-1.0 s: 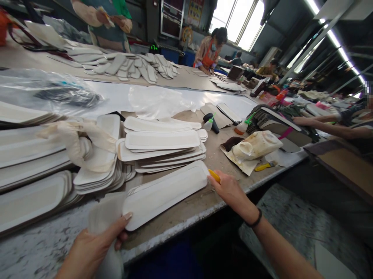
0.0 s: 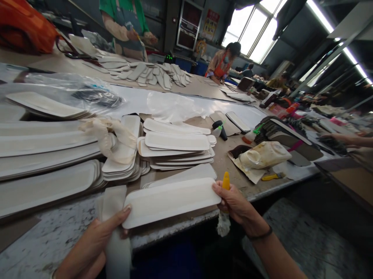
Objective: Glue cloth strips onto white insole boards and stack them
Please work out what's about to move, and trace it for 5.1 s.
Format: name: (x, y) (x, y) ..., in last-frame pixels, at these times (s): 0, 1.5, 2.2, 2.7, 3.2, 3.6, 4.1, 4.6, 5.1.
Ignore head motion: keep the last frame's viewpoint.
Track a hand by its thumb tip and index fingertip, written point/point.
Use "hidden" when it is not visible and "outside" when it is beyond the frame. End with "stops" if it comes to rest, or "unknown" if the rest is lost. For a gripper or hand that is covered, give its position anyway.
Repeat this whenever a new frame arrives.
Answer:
yellow-handled glue brush: (226, 194) (204, 161) (228, 163) (236, 164) (185, 182) (196, 180) (218, 172) (197, 194) (180, 199)
bunch of white cloth strips: (117, 223) (124, 208) (117, 179) (127, 180) (134, 223) (132, 225) (127, 221) (126, 222) (123, 223)
white insole board: (172, 201) (175, 141) stops
white insole board: (181, 174) (176, 173) (171, 168) (172, 192) stops
left hand: (137, 206)/(130, 217) (147, 187)/(139, 200) (139, 167)/(133, 189) (148, 166)/(144, 170) (153, 195)/(145, 216) (150, 199)/(141, 220) (146, 202)/(133, 228) (143, 204)/(131, 233) (143, 206)/(131, 231)
right hand: (211, 184)/(217, 192) (202, 162)/(205, 163) (219, 159)/(218, 159) (225, 157)/(220, 161) (181, 173)/(182, 179) (186, 175)/(192, 179) (210, 167)/(214, 172) (193, 188)/(192, 189) (174, 193)/(174, 198)

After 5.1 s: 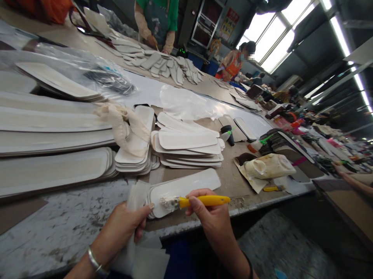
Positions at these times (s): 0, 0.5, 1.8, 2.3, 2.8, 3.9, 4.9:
yellow-handled glue brush: (196, 201) (201, 195) hidden hidden (151, 235) (171, 187) (216, 180)
bunch of white cloth strips: (136, 219) (137, 221) hidden hidden (108, 272) (133, 228) (136, 221)
white cloth strip: hidden hidden hidden hidden (131, 228) (184, 200) (186, 193)
right hand: (191, 195)/(189, 199) (202, 187)/(202, 191) unknown

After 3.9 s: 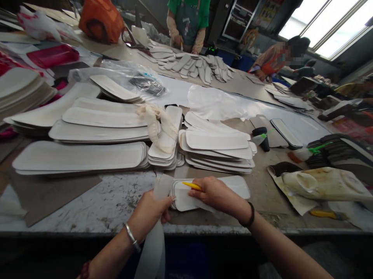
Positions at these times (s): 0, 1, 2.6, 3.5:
yellow-handled glue brush: (194, 186) (244, 189) (255, 187) (248, 192)
white insole board: (212, 193) (212, 193) (213, 194) (204, 200)
white cloth strip: (207, 202) (209, 195) (206, 194) (200, 197)
right hand: (190, 193)/(194, 196) (242, 191)/(242, 194) (252, 185)/(247, 188) (243, 190)/(241, 195)

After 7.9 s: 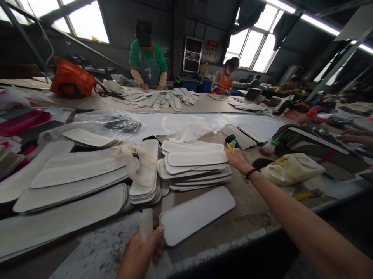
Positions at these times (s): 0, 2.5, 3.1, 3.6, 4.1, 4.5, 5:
yellow-handled glue brush: hidden (317, 186) (211, 212) (219, 205) (245, 197) (241, 214) (198, 235)
bunch of white cloth strips: (148, 236) (151, 245) (147, 254) (147, 251) stops
left hand: (165, 223)/(161, 227) (168, 231)/(161, 251) (166, 232)/(162, 237) (166, 231)/(163, 238) (165, 232)/(161, 236) (166, 230)/(161, 238) (166, 231)/(162, 240)

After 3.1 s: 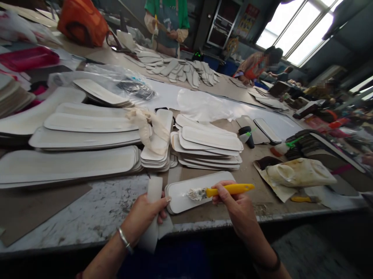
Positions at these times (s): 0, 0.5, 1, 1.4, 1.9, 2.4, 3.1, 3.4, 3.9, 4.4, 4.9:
yellow-handled glue brush: (221, 191) (228, 187) (257, 185) (251, 199) (208, 207) (205, 198) (262, 189) (270, 193) (248, 212) (209, 216) (209, 219)
bunch of white cloth strips: (153, 211) (153, 209) (154, 206) (153, 205) (153, 207) (152, 207) (152, 208) (152, 211) (155, 235) (173, 243) (170, 244)
left hand: (174, 197)/(167, 201) (173, 197)/(167, 202) (171, 197)/(165, 200) (172, 196)/(165, 201) (173, 197)/(166, 203) (173, 196)/(167, 203) (174, 196)/(165, 200) (170, 194)/(165, 203) (181, 214)/(179, 221) (195, 231)/(197, 250) (195, 226)/(188, 225)
right hand: (214, 184)/(213, 188) (223, 182)/(223, 186) (249, 181)/(246, 182) (242, 196)/(238, 192) (201, 205)/(197, 204) (203, 194)/(200, 196) (258, 185)/(253, 184) (265, 188)/(259, 187) (233, 207)/(226, 211) (194, 214)/(197, 229) (190, 216)/(193, 223)

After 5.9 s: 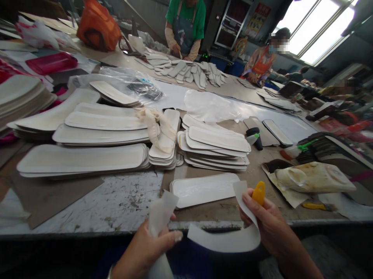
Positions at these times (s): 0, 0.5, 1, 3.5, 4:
yellow-handled glue brush: (258, 198) (201, 193) (186, 186) (248, 186) (264, 200)
bunch of white cloth strips: (160, 232) (159, 216) (159, 213) (164, 199) (159, 223)
white cloth strip: (233, 239) (214, 214) (206, 203) (205, 193) (213, 189)
left hand: (182, 232)/(176, 222) (180, 189)/(166, 204) (176, 188)/(165, 205) (180, 194)/(173, 217) (177, 193)/(170, 197)
right hand: (242, 194)/(243, 201) (198, 201)/(203, 206) (184, 190)/(188, 192) (244, 184)/(242, 189) (249, 183)/(252, 190)

